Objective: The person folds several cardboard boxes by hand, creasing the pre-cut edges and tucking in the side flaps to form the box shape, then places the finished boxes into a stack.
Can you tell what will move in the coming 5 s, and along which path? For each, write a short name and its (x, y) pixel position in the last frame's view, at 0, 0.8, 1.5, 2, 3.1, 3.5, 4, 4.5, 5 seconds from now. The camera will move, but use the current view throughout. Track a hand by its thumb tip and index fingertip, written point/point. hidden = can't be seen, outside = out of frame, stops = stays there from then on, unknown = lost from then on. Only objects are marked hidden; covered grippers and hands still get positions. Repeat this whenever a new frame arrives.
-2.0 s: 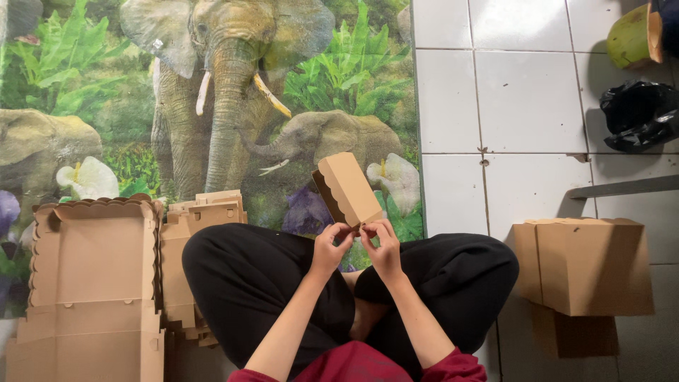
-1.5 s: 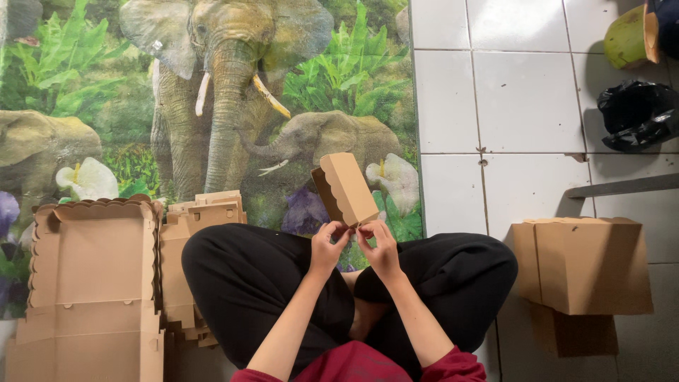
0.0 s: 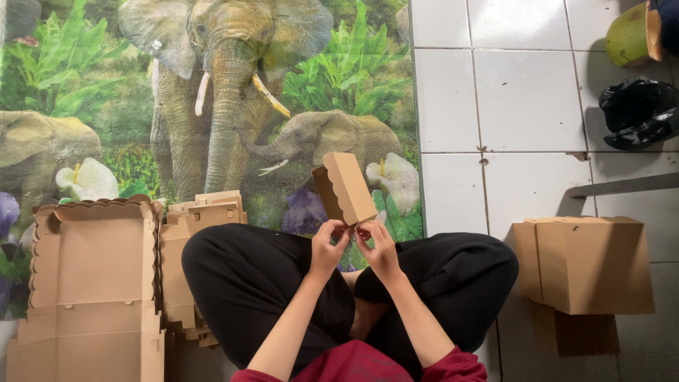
small brown cardboard box: (345, 190) (345, 190) (344, 189) (343, 188) (369, 195) (367, 196) (369, 195) (367, 194) (360, 191)
left hand: (351, 230)/(348, 230) (351, 230)/(350, 230) (354, 232)/(351, 228) (345, 224)/(346, 225) (353, 228)/(345, 215) (349, 227)/(342, 212) (354, 226)/(351, 226) (350, 225)/(347, 227) (324, 215)/(321, 217)
right hand: (356, 231)/(358, 229) (359, 231)/(361, 231) (358, 230)/(359, 229) (359, 231)/(351, 225) (367, 227)/(362, 216) (346, 237)/(360, 210) (357, 238)/(365, 204) (362, 239)/(376, 200) (360, 233)/(381, 197)

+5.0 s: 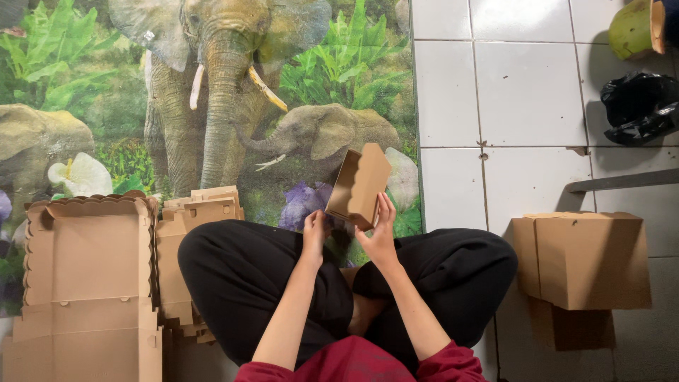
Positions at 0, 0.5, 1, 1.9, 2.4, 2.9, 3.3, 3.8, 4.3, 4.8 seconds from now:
small brown cardboard box: (359, 187) (358, 186) (349, 186) (346, 186) (344, 186) (342, 185) (343, 186) (349, 189) (349, 192) (354, 192)
left hand: (321, 210)/(319, 212) (314, 204)/(315, 206) (333, 209)/(322, 196) (338, 211)/(321, 187) (344, 214)/(332, 189) (350, 216)/(330, 187) (349, 216)/(332, 186) (362, 226)/(343, 190) (361, 226)/(321, 188) (363, 234)/(327, 191)
right hand: (358, 229)/(379, 192) (359, 224)/(371, 203) (365, 228)/(377, 197) (367, 233)/(367, 190) (368, 233)/(367, 191) (369, 234)/(364, 193) (368, 235)/(366, 193) (361, 240)/(365, 198) (363, 243)/(356, 202) (376, 227)/(373, 194)

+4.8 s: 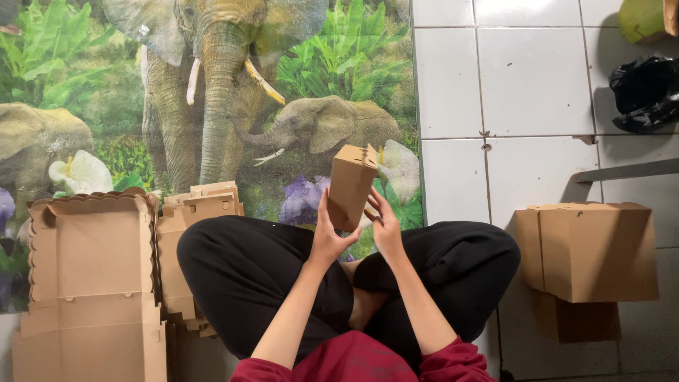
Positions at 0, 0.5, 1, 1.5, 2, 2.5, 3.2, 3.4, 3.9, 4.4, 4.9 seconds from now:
small brown cardboard box: (352, 187) (357, 188) (362, 190) (371, 186) (354, 193) (353, 193) (356, 192) (355, 193) (352, 193) stops
left hand: (361, 229)/(325, 186) (351, 229)/(348, 196) (351, 223)/(366, 204) (326, 204)/(319, 194) (333, 206)/(318, 189) (343, 206)/(320, 187) (362, 227)/(320, 187) (357, 226)/(339, 187) (341, 222)/(342, 188) (332, 215)/(311, 188) (327, 216)/(321, 203)
right hand: (375, 222)/(371, 189) (390, 204)/(402, 184) (396, 195)/(402, 192) (353, 220)/(368, 189) (378, 202)/(383, 181) (379, 201)/(387, 175) (382, 203)/(389, 176) (380, 203)/(387, 177) (384, 201)/(387, 182) (369, 213)/(378, 177) (378, 209)/(385, 188)

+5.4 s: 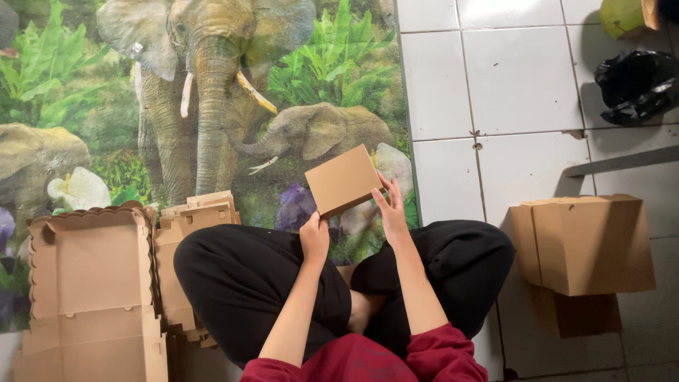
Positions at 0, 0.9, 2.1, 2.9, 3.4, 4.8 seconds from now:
small brown cardboard box: (344, 181) (557, 233) (631, 324) (607, 328) stops
flat scalloped cardboard box blank: (90, 322) (90, 322) (90, 322) (90, 322) (90, 322) (74, 352)
left hand: (325, 217)/(324, 208) (365, 246)/(371, 242) (372, 268)/(375, 262) (372, 250)/(368, 253) (254, 227)/(263, 215) (143, 341)/(139, 334)
right hand: (370, 189)/(377, 175) (594, 262)/(578, 247) (666, 352)/(642, 342) (436, 228)/(439, 234) (355, 262)/(364, 264) (349, 257)/(365, 265)

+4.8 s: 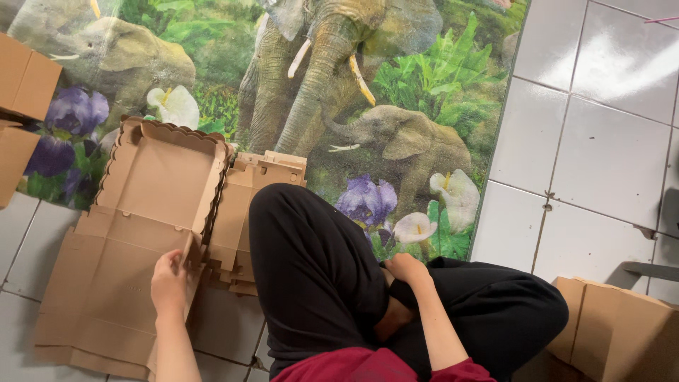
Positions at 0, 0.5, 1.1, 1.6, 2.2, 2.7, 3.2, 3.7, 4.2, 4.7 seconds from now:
flat scalloped cardboard box blank: (136, 246) (139, 240) (392, 207) (434, 170) (414, 159) (438, 182) (445, 225) (564, 100) (420, 172) (412, 170)
left hand: (181, 262)/(179, 254) (126, 243)/(122, 245) (366, 148)/(329, 144) (418, 185)/(417, 169) (353, 191)/(342, 167) (344, 152)/(336, 161) (345, 146)/(341, 148) (376, 98)/(374, 84) (388, 187)/(367, 187) (361, 195)/(348, 183)
right hand: (386, 261)/(398, 275) (387, 262)/(399, 275) (364, 336)/(369, 242) (411, 267)/(414, 253) (406, 239)/(405, 242) (465, 261)/(477, 251) (521, 307)/(537, 281) (524, 268)/(530, 244) (449, 251)/(443, 232) (404, 240)/(401, 210)

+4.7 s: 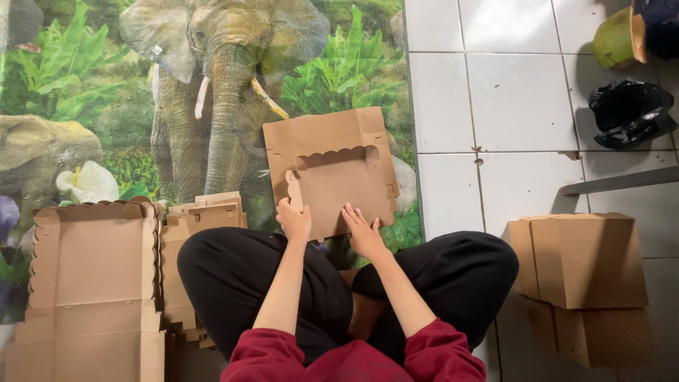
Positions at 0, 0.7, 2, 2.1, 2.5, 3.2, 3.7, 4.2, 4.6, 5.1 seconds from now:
flat scalloped cardboard box blank: (331, 173) (357, 170) (356, 169) (356, 169) (356, 169) stops
left hand: (304, 209)/(288, 201) (332, 218)/(324, 192) (349, 240)/(347, 213) (350, 240)/(346, 213) (350, 239)/(340, 215) (354, 223)/(330, 205) stops
right hand: (354, 238)/(344, 211) (379, 248)/(371, 214) (394, 226)/(412, 204) (397, 227)/(413, 206) (387, 230)/(388, 201) (380, 241)/(377, 207) (383, 226)/(378, 191) (384, 201)/(381, 169) (383, 193)/(382, 161) (383, 208)/(381, 175)

